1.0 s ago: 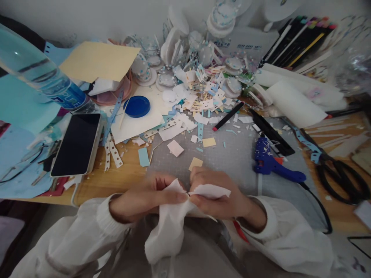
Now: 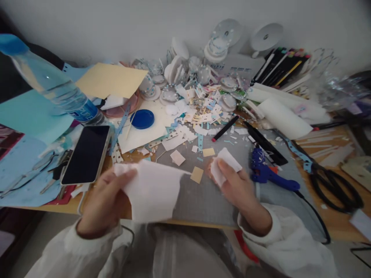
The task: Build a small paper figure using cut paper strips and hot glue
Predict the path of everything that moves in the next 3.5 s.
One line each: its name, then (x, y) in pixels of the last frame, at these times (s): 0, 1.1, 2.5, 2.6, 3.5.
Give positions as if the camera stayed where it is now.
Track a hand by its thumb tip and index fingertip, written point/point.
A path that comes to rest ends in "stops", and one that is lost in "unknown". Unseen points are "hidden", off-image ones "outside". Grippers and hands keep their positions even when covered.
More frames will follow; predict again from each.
large torn white paper sheet: (154, 191) (123, 153) stops
small torn white paper piece: (225, 164) (183, 199) (192, 184) stops
small yellow paper rectangle: (197, 175) (197, 175) (194, 184) (193, 184) (195, 187)
left hand: (140, 168)/(139, 170) (178, 198)/(185, 187) (181, 205)/(188, 194) (182, 205)/(188, 194) (185, 203)/(193, 194)
right hand: (218, 160)/(209, 167) (182, 201)/(184, 189) (198, 184)/(198, 185) (198, 184)/(198, 186) (287, 188)/(287, 182)

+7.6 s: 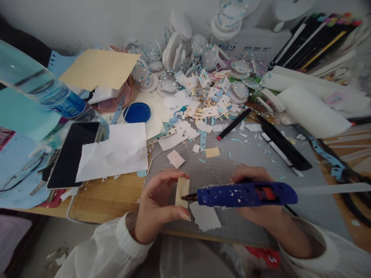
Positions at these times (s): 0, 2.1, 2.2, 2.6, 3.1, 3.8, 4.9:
small yellow paper rectangle: (182, 193) (180, 195) (181, 195) (185, 197) (186, 198) (181, 197) (161, 211)
blue hot glue gun: (246, 195) (255, 205) (256, 202) (257, 203) (254, 205) (256, 208) (286, 183)
left hand: (193, 223)/(182, 176) (189, 228)/(180, 179) (191, 229)/(181, 178) (195, 231)/(188, 180) (196, 229)/(189, 180) (192, 228)/(184, 179) (169, 227)/(163, 187)
right hand: (231, 188)/(236, 186) (230, 191)/(240, 190) (226, 187)/(241, 189) (225, 184)/(241, 190) (231, 200)/(238, 192) (245, 203)/(241, 194) (271, 185)/(282, 181)

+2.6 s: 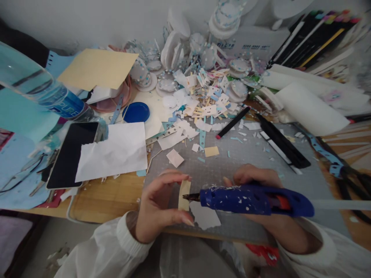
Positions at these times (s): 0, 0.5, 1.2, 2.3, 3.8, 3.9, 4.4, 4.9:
small yellow paper rectangle: (184, 195) (185, 197) (180, 196) (155, 223) (200, 192) (199, 189) (202, 185) (196, 185)
blue hot glue gun: (256, 201) (252, 202) (253, 205) (284, 180) (290, 179) stops
left hand: (194, 228)/(187, 179) (195, 227)/(188, 179) (191, 226)/(183, 178) (168, 225)/(162, 186) (203, 200)/(202, 178) (201, 197)/(200, 177) (201, 202)/(201, 174) (187, 205)/(192, 189)
right hand: (224, 182)/(240, 188) (230, 199)/(237, 191) (243, 201)/(240, 192) (270, 183)/(281, 179) (208, 216)/(201, 199) (209, 215)/(201, 198) (212, 212)/(202, 197) (206, 219)/(197, 197)

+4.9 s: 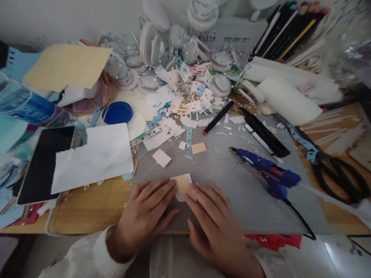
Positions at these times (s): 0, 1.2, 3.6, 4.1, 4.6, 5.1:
small torn white paper piece: (182, 186) (182, 186) (182, 186) (183, 189) (183, 190) (187, 197)
small yellow paper rectangle: (182, 185) (182, 185) (182, 185) (181, 193) (181, 195) (185, 201)
left hand: (175, 205)/(179, 189) (167, 201)/(179, 191) (195, 233)/(198, 206) (175, 228)/(185, 210) (174, 221)/(183, 205) (172, 214)/(183, 201)
right hand: (194, 217)/(184, 197) (187, 215)/(178, 188) unknown

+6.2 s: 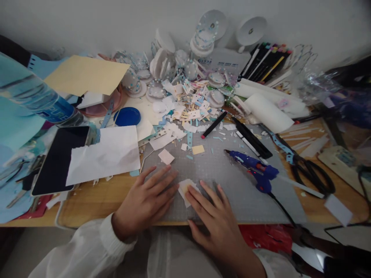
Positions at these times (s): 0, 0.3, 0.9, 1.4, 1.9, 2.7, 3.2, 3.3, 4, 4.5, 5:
small torn white paper piece: (188, 192) (188, 187) (187, 187) (189, 191) (177, 200) (181, 214) (179, 208) (182, 205) (183, 208) (182, 209) (188, 190)
small yellow paper rectangle: (188, 190) (188, 189) (188, 188) (190, 192) (178, 199) (180, 214) (180, 209) (183, 205) (183, 208) (182, 209) (188, 191)
left hand: (172, 197)/(182, 188) (183, 221)/(192, 206) (177, 213)/(185, 201) (169, 204)/(175, 192) (175, 200)/(171, 180) (177, 212)/(178, 210) (178, 208)/(177, 206) (178, 206)/(177, 205) (180, 205)/(181, 208) (178, 199)/(178, 204) (188, 184)/(194, 187)
right hand: (195, 218)/(185, 194) (195, 218)/(190, 192) (199, 200)/(191, 189) (194, 204)/(191, 205) (192, 221)/(187, 209) (186, 215)/(189, 195) (185, 213)/(187, 220) (187, 211)/(189, 221) (184, 213)/(171, 206) (190, 214)/(195, 233) (291, 204)/(295, 205)

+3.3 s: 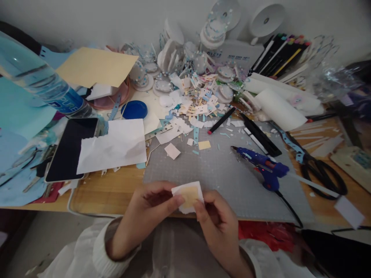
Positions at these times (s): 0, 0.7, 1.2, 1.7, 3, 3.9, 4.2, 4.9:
small torn white paper piece: (188, 197) (189, 200) (187, 202) (193, 184) (193, 181) stops
small yellow paper rectangle: (189, 197) (189, 200) (187, 201) (193, 185) (196, 182) stops
blue hot glue gun: (266, 164) (266, 164) (266, 164) (266, 164) (272, 188) (240, 193) (238, 193) (238, 186)
left hand: (185, 197)/(184, 196) (187, 197)/(188, 200) (185, 190)/(184, 196) (194, 177)/(199, 181) (191, 202)/(196, 187) stops
right hand: (193, 203)/(195, 212) (190, 205)/(178, 198) (196, 206)/(200, 224) (299, 202)/(304, 203) (253, 192)/(265, 204) (239, 201)/(242, 195) (238, 201)/(240, 192) (238, 193)/(239, 185)

